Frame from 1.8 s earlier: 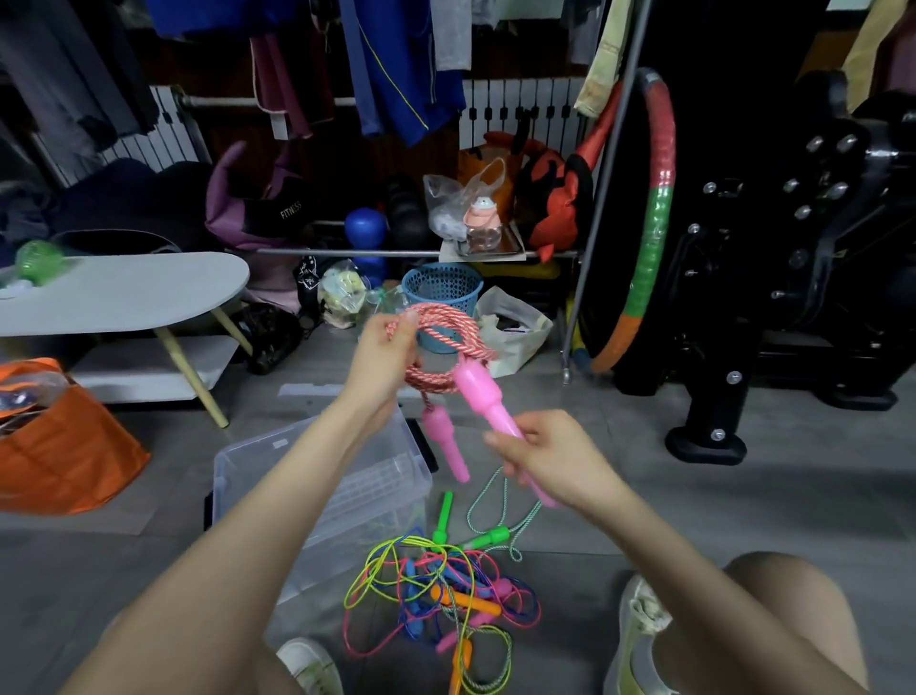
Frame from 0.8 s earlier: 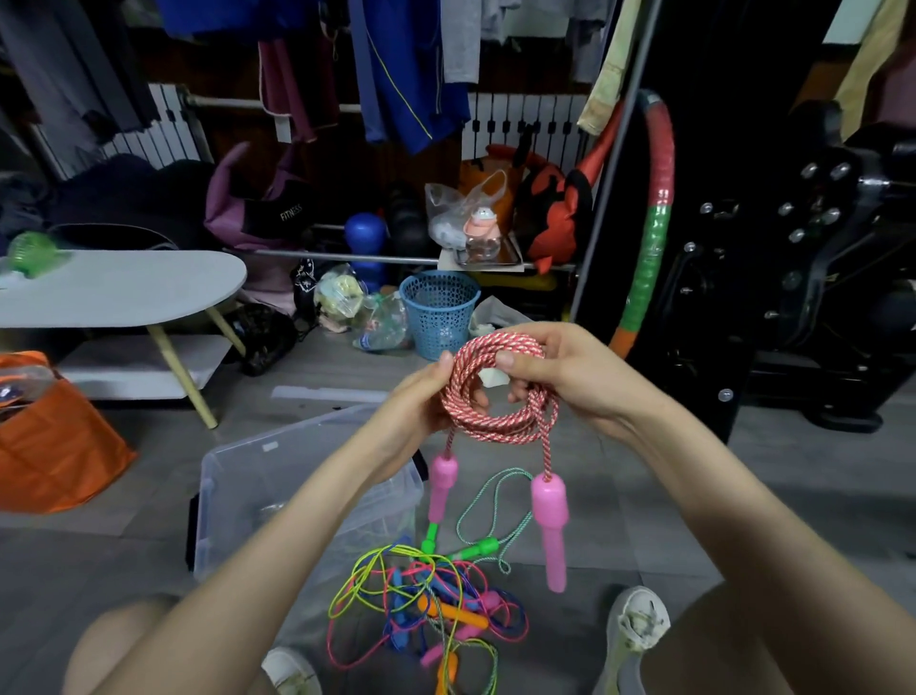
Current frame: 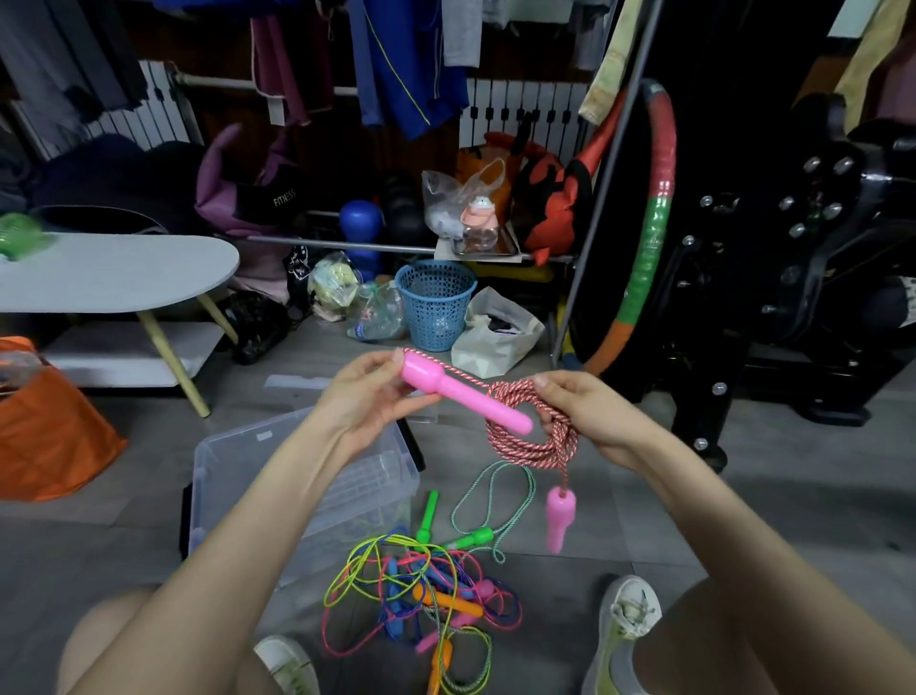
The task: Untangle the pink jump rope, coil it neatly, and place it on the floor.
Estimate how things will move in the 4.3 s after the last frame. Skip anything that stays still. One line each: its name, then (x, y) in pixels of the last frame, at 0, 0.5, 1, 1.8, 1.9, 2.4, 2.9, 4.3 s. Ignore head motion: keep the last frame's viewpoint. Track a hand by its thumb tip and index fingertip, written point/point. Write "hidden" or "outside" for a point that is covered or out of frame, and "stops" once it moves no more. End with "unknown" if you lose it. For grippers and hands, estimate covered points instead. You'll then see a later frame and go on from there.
red-and-white jump rope with pink handles: (521, 424) (484, 422) (498, 420) (508, 403) (511, 383) (527, 373) (525, 381) (511, 443)
left hand: (406, 354)/(408, 359) (482, 414)/(425, 364) (467, 388)/(500, 418) (502, 408)/(510, 385) (502, 405)/(506, 389) (527, 467)/(521, 397) (498, 443)/(484, 381) (494, 451)/(490, 428)
right hand: (530, 379)/(517, 397) (490, 363)/(489, 393) (517, 336)/(515, 355) (519, 336)/(501, 330) (544, 317)/(523, 304) (566, 305)/(558, 285) (582, 347)/(577, 336) (537, 442)/(540, 441)

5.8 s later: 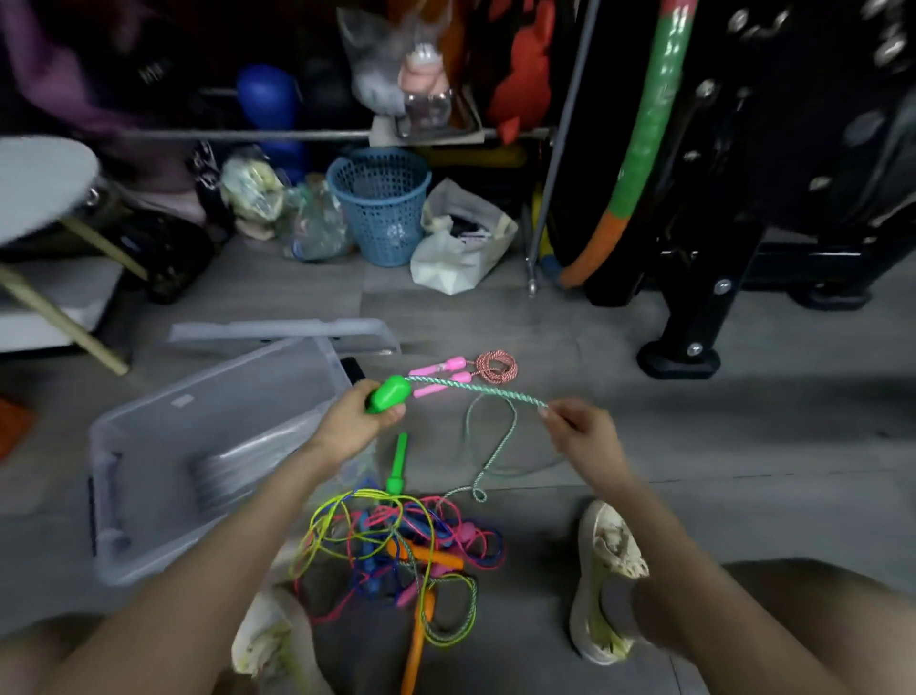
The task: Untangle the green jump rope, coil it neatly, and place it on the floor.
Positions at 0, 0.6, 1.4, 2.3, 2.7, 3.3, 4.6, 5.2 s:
left hand: (405, 408)/(394, 399) (393, 325)/(397, 315) outside/(56, 102) (267, 346)/(316, 338) (266, 350)/(342, 365) (2, 269)/(171, 247) (274, 392)/(305, 423) outside/(60, 344)
right hand: (539, 411)/(545, 434) outside (504, 407)/(503, 415) (216, 314)/(235, 328) (310, 243)/(324, 255) (491, 427)/(508, 434) (314, 296)/(313, 291) (460, 478)/(466, 501)

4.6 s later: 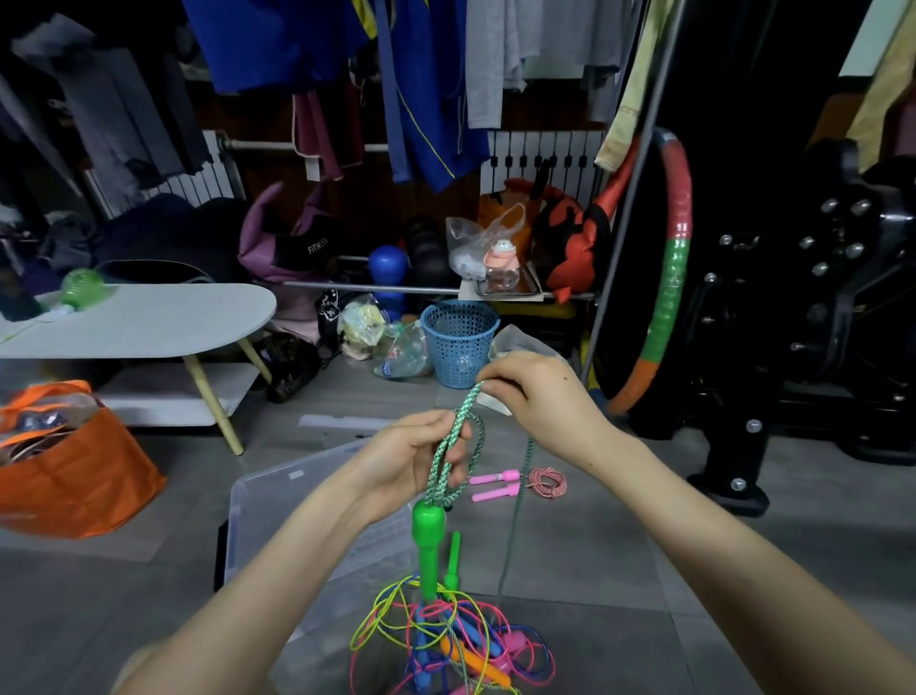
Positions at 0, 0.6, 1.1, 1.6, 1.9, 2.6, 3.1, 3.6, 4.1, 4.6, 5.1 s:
green jump rope with green handles: (451, 451) (417, 421) (386, 388) (381, 420) (403, 446) (463, 463) (446, 449) (411, 422) (407, 427) (433, 464) (462, 489)
tangled bunch of multicolored jump ropes: (449, 639) (449, 639) (445, 596) (426, 661) (426, 661) (426, 661) (426, 661) (441, 669) stops
left hand: (460, 418)/(470, 436) (424, 367)/(419, 380) (378, 352)/(388, 363) (390, 384)/(401, 385) (412, 414)/(421, 422) (465, 433)/(471, 440) (448, 409)/(463, 414) (409, 379)/(409, 389) (404, 383)/(401, 398) (442, 426)/(456, 445) (473, 445)/(483, 451)
right hand: (479, 378)/(474, 377) (528, 523)/(533, 536) (571, 117)/(546, 113) (538, 472)/(522, 436) (454, 472)/(449, 466) (482, 400)/(476, 409) (516, 464)/(521, 472) (548, 285)/(540, 311) (500, 421)/(501, 421) (456, 449)/(463, 468) (478, 443)/(479, 425)

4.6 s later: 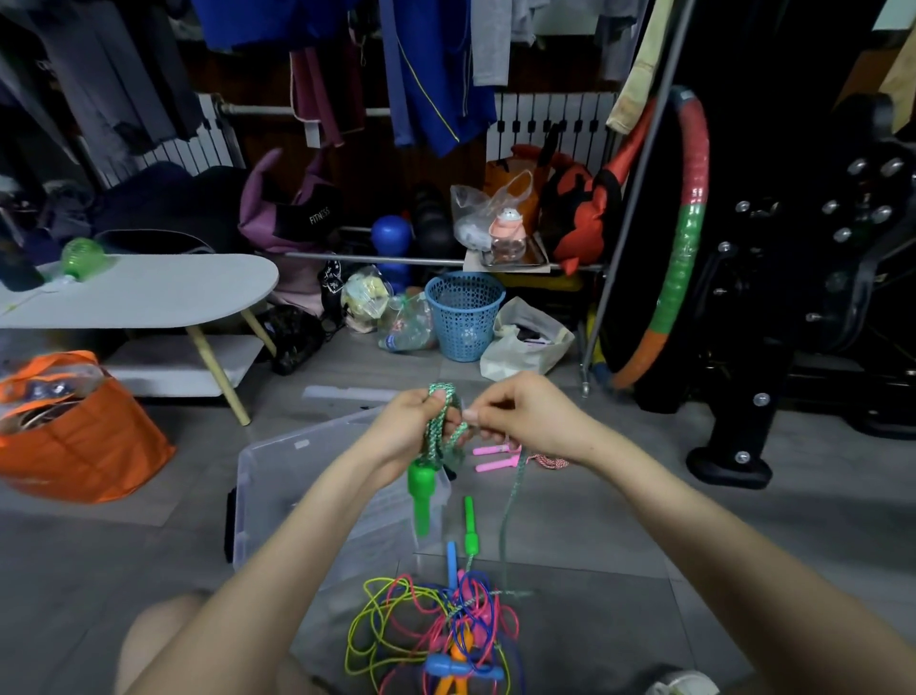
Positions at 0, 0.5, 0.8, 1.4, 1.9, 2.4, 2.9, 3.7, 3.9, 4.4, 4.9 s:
green jump rope with green handles: (438, 430) (466, 454) (451, 436) (462, 445) (469, 442) (385, 402) (389, 374) (414, 437) (429, 443) (436, 425) (395, 397)
tangled bunch of multicolored jump ropes: (437, 632) (437, 632) (437, 632) (437, 632) (437, 632) (437, 632) (437, 595) (440, 615) (440, 615) (440, 615) (464, 614)
left hand: (447, 393)/(461, 412) (478, 412)/(488, 417) (463, 386)/(466, 387) (473, 412)/(473, 426) (449, 406)/(462, 392) (359, 356)/(370, 332) (366, 340)/(374, 331) (415, 401)/(431, 380) (435, 410)/(435, 368) (443, 368)/(450, 343) (379, 354)/(385, 335)
right hand: (461, 414)/(468, 434) (483, 409)/(485, 391) (537, 447)/(535, 451) (469, 444)/(474, 379) (498, 428)/(486, 411) (567, 508)/(567, 509) (619, 76)/(596, 84) (431, 408)/(441, 424) (434, 393)/(439, 409) (504, 416)/(510, 423) (567, 274)/(552, 297)

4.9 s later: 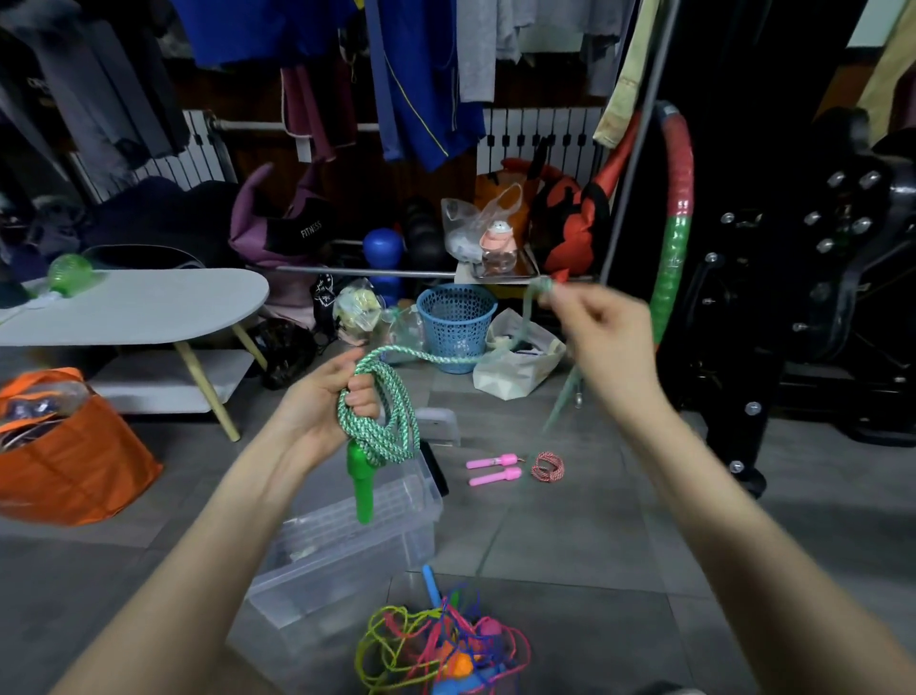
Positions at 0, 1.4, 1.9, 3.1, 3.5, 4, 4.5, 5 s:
green jump rope with green handles: (379, 416) (444, 480) (447, 476) (388, 444) (389, 446) (397, 468) (423, 456) (386, 445)
tangled bunch of multicolored jump ropes: (444, 646) (502, 663) (502, 663) (483, 624) (487, 654) (504, 642) (507, 623) (517, 639)
left hand: (364, 371)/(370, 352) (441, 442)/(444, 408) (460, 442)/(459, 406) (391, 398)/(392, 374) (385, 399)/(394, 373) (406, 423)/(403, 397) (415, 410)/(415, 378) (363, 402)/(363, 380)
right hand: (549, 290)/(536, 312) (452, 413)/(449, 418) (460, 425)/(454, 423) (498, 361)/(499, 382) (524, 467)/(527, 477) (523, 378)/(528, 421) (534, 366)/(531, 382) (499, 588)/(503, 519)

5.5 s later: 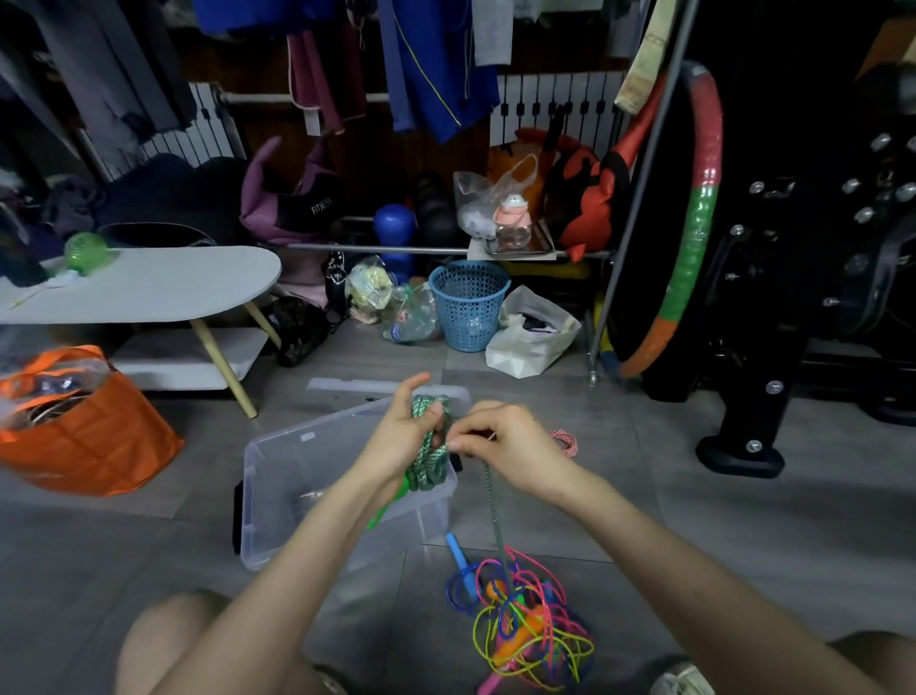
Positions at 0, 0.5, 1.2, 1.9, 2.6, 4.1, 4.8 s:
green jump rope with green handles: (425, 449) (465, 467) (397, 430) (435, 443) (476, 410) (457, 374) (462, 414)
tangled bunch of multicolored jump ropes: (520, 620) (527, 623) (541, 593) (537, 588) (506, 561) (519, 647) (519, 647)
left hand: (441, 401)/(435, 371) (472, 414)/(472, 388) (398, 375)/(389, 351) (446, 389)/(442, 356) (491, 390)/(464, 334) (452, 327)/(427, 292) (481, 385)/(477, 326)
right hand: (446, 441)/(443, 442) (468, 420)/(472, 424) (544, 399)/(538, 409) (552, 358)/(544, 372) (512, 327)/(511, 343) (482, 398)/(485, 381) (523, 410)/(536, 353)

